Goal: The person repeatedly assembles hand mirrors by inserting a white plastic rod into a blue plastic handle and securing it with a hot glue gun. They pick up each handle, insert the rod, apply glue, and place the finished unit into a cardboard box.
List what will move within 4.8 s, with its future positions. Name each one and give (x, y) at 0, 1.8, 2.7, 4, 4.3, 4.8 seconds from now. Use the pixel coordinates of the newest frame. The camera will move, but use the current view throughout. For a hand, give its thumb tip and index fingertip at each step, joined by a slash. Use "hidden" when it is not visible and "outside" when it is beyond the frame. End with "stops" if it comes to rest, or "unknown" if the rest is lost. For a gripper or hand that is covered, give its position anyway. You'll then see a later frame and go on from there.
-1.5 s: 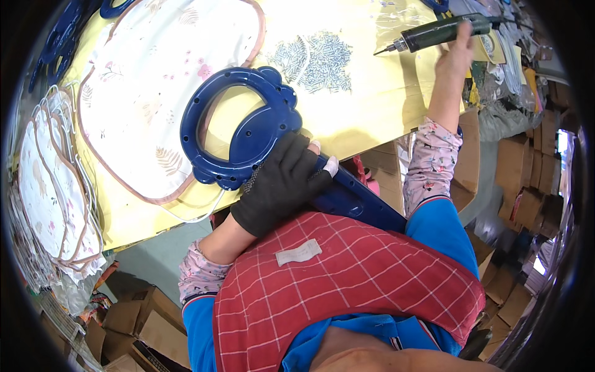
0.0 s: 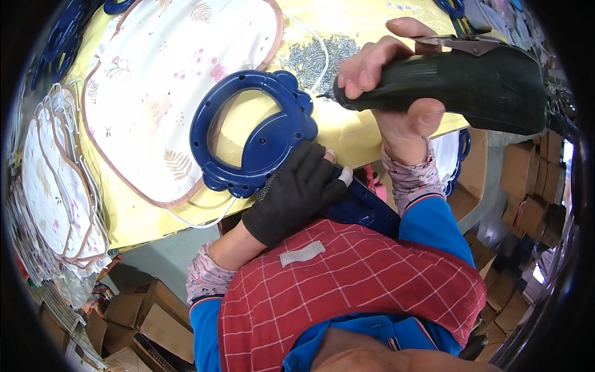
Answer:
dark green electric screwdriver: (446, 84) (431, 51) (478, 64) stops
blue plastic handle with ring: (302, 158) (306, 148) (298, 179) (384, 197) (476, 216) (458, 250)
white floral fabric canopy on rod: (172, 93) (172, 93) (119, 109) (454, 251) (433, 233) (423, 259)
left hand: (324, 185)/(346, 174) (281, 202)/(280, 194) (140, 249)/(107, 217) (431, 223)/(463, 225) (369, 178)/(407, 181) (238, 113)/(253, 102)
right hand: (452, 146)/(391, 20) (448, 53)/outside (288, 30)/(287, 51) (371, 235)/(367, 221) (413, 239)/(409, 226) (410, 252)/(406, 246)

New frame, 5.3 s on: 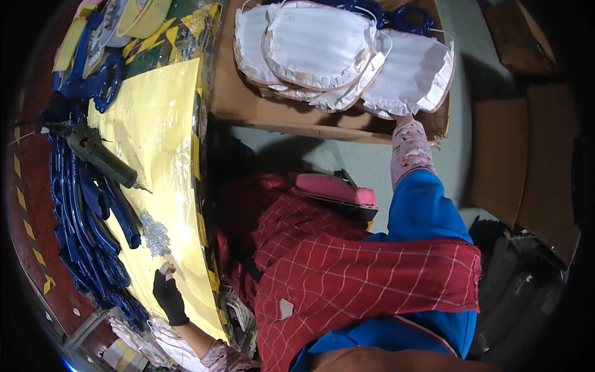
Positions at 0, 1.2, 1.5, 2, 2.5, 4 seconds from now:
blue plastic handle with ring: (412, 22) (389, 13) hidden hidden hidden hidden
blue plastic handle with ring: (118, 206) (118, 206) (118, 206) (102, 229) (125, 306) (172, 260)
white floral fabric canopy on rod: (195, 360) (195, 360) (195, 360) (195, 360) (195, 360) (158, 315)
left hand: (168, 275)/(168, 267) (172, 293)/(172, 286) (157, 277)/(146, 271) (116, 251)/(128, 242) (169, 341)/(164, 319) (194, 321)/(181, 318)
right hand: (393, 94)/(393, 96) (337, 126)/(341, 123) (339, 124)/(345, 124) (171, 197)/(175, 189) (96, 286)/(86, 280) (161, 265)/(176, 259)

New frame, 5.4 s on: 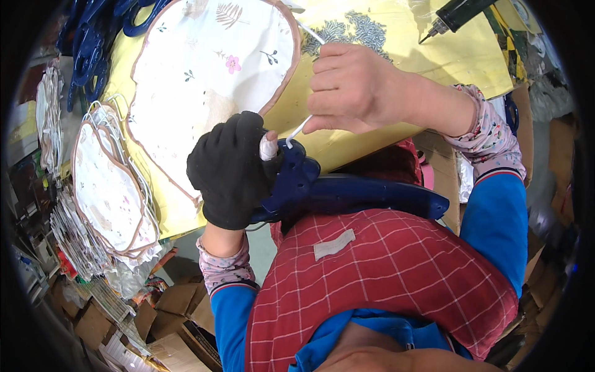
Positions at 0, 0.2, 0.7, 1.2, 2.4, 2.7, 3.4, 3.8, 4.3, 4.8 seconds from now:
dark green electric screwdriver: (460, 12) (460, 12) (460, 12) (460, 12) (460, 12) (460, 12) (468, 3) outside (410, 23) (397, 24)
blue plastic handle with ring: (314, 193) (316, 196) (316, 178) (319, 149) (319, 149) (319, 149) (319, 149) (330, 143) (330, 140) (333, 137)
white floral fabric canopy on rod: (209, 79) (209, 81) (186, 87) (198, 93) stops
left hand: (270, 127)/(253, 141) (269, 137)/(252, 147) (275, 87)/(265, 96) (287, 38)/(293, 29) (276, 195)/(262, 197) (277, 188)/(269, 191) (283, 195)/(265, 184) (346, 158)/(365, 145) (348, 162)/(366, 149) (351, 161)/(369, 146)
right hand: (313, 132)/(332, 107) (314, 136)/(335, 112) (310, 95)/(314, 88) (323, 24)/(324, 21) (328, 75)/(316, 66) (410, 20)/(395, 2) (478, 1)/(491, 3) outside (437, 89)/outside (351, 79)/(303, 2)

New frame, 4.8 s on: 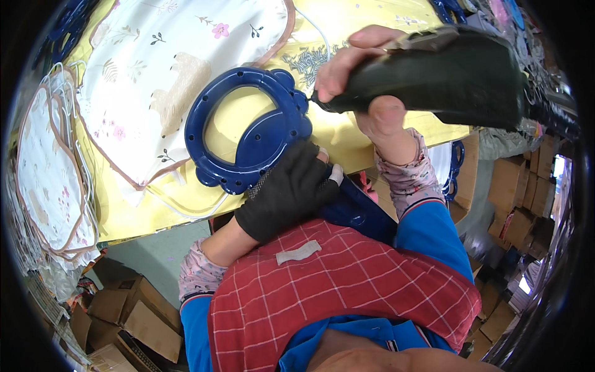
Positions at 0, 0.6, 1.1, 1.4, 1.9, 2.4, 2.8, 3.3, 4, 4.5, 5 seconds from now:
dark green electric screwdriver: (428, 79) (277, 228) (296, 218) (300, 211) (423, 76) (437, 31) stops
blue plastic handle with ring: (299, 158) (305, 151) (308, 144) (310, 141) (314, 137) (304, 128) (294, 113) (449, 63) (456, 214) hidden hidden
white floral fabric canopy on rod: (172, 79) (172, 79) (172, 79) (172, 79) (172, 79) (209, 18) outside (398, 201) (419, 218) (421, 227) hidden
left hand: (316, 184)/(337, 172) (339, 148)/(339, 130) (339, 148)/(342, 130) (336, 151)/(341, 134) (314, 181)/(327, 165) (129, 121)/(132, 117) (111, 53)/(121, 45) (369, 211)/(407, 212) (178, 83)/(190, 66) (176, 23)/(173, 0) (126, 48)/(119, 4)
right hand: (387, 118)/(343, 23) (266, 263)/(198, 162) (265, 244)/(209, 171) (257, 236)/(206, 183) (455, 96)/outside (418, 65)/(444, 52) (356, 225)/(343, 194) (365, 204)/(366, 176) (418, 228)/(422, 224) (389, 208)/(392, 209) (413, 136)/(413, 115)

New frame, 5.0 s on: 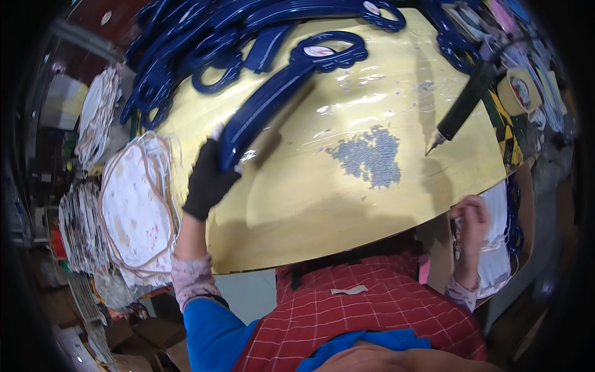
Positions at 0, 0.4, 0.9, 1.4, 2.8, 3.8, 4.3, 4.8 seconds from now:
blue plastic handle with ring: (279, 91) (392, 100) (420, 189) (396, 195) (344, 253) (350, 214) stops
white floral fabric canopy on rod: (133, 206) (133, 206) (142, 193) (244, 179) (270, 149) (258, 145) stops
left hand: (241, 166)/(222, 124) (238, 234)/(229, 216) (188, 199)/(175, 190) (330, 253)/(335, 240) (320, 200)/(299, 204) (368, 116)/(370, 109) (367, 122)/(368, 106) (282, 230)/(275, 226)
right hand: (465, 208)/(463, 191) (389, 108)/(368, 104) (419, 204)/(404, 185) (396, 195)/(389, 198) (355, 206)/(368, 191) (388, 115)/(388, 113) (379, 152)/(379, 150) (358, 162)/(356, 155)

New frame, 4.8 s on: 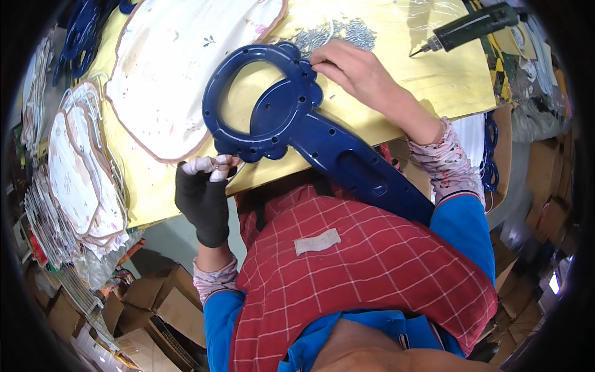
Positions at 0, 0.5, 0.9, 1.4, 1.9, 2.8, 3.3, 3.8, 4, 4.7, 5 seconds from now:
dark green electric screwdriver: (472, 27) (472, 27) (465, 11) (427, 15) outside (139, 226) (141, 194) (94, 189) outside (516, 34) (516, 34)
blue plastic handle with ring: (309, 133) (309, 133) (315, 135) (322, 131) (319, 129) (316, 125) (319, 120) (323, 116) (323, 114) (285, 97) (285, 97)
white floral fabric canopy on rod: (181, 70) (181, 70) (181, 70) (181, 70) (181, 70) (181, 70) (181, 70) (181, 70) (181, 70) outside outside
left hand: (221, 166)/(211, 161) (253, 167)/(249, 160) (324, 162)/(338, 137) (340, 153)/(359, 142) (340, 154)/(359, 142) (346, 118)/(350, 98) (344, 140)/(351, 133) (351, 136)/(353, 122) (306, 163)/(290, 133) (126, 152)/(115, 136) (145, 131)/(137, 117)
right hand: (320, 67)/(315, 59) (426, 25)/(424, 11) outside (475, 52)/outside (432, 65)/outside (234, 194)/(197, 124) (212, 171)/(221, 148) (197, 160)/(167, 94) outside outside outside

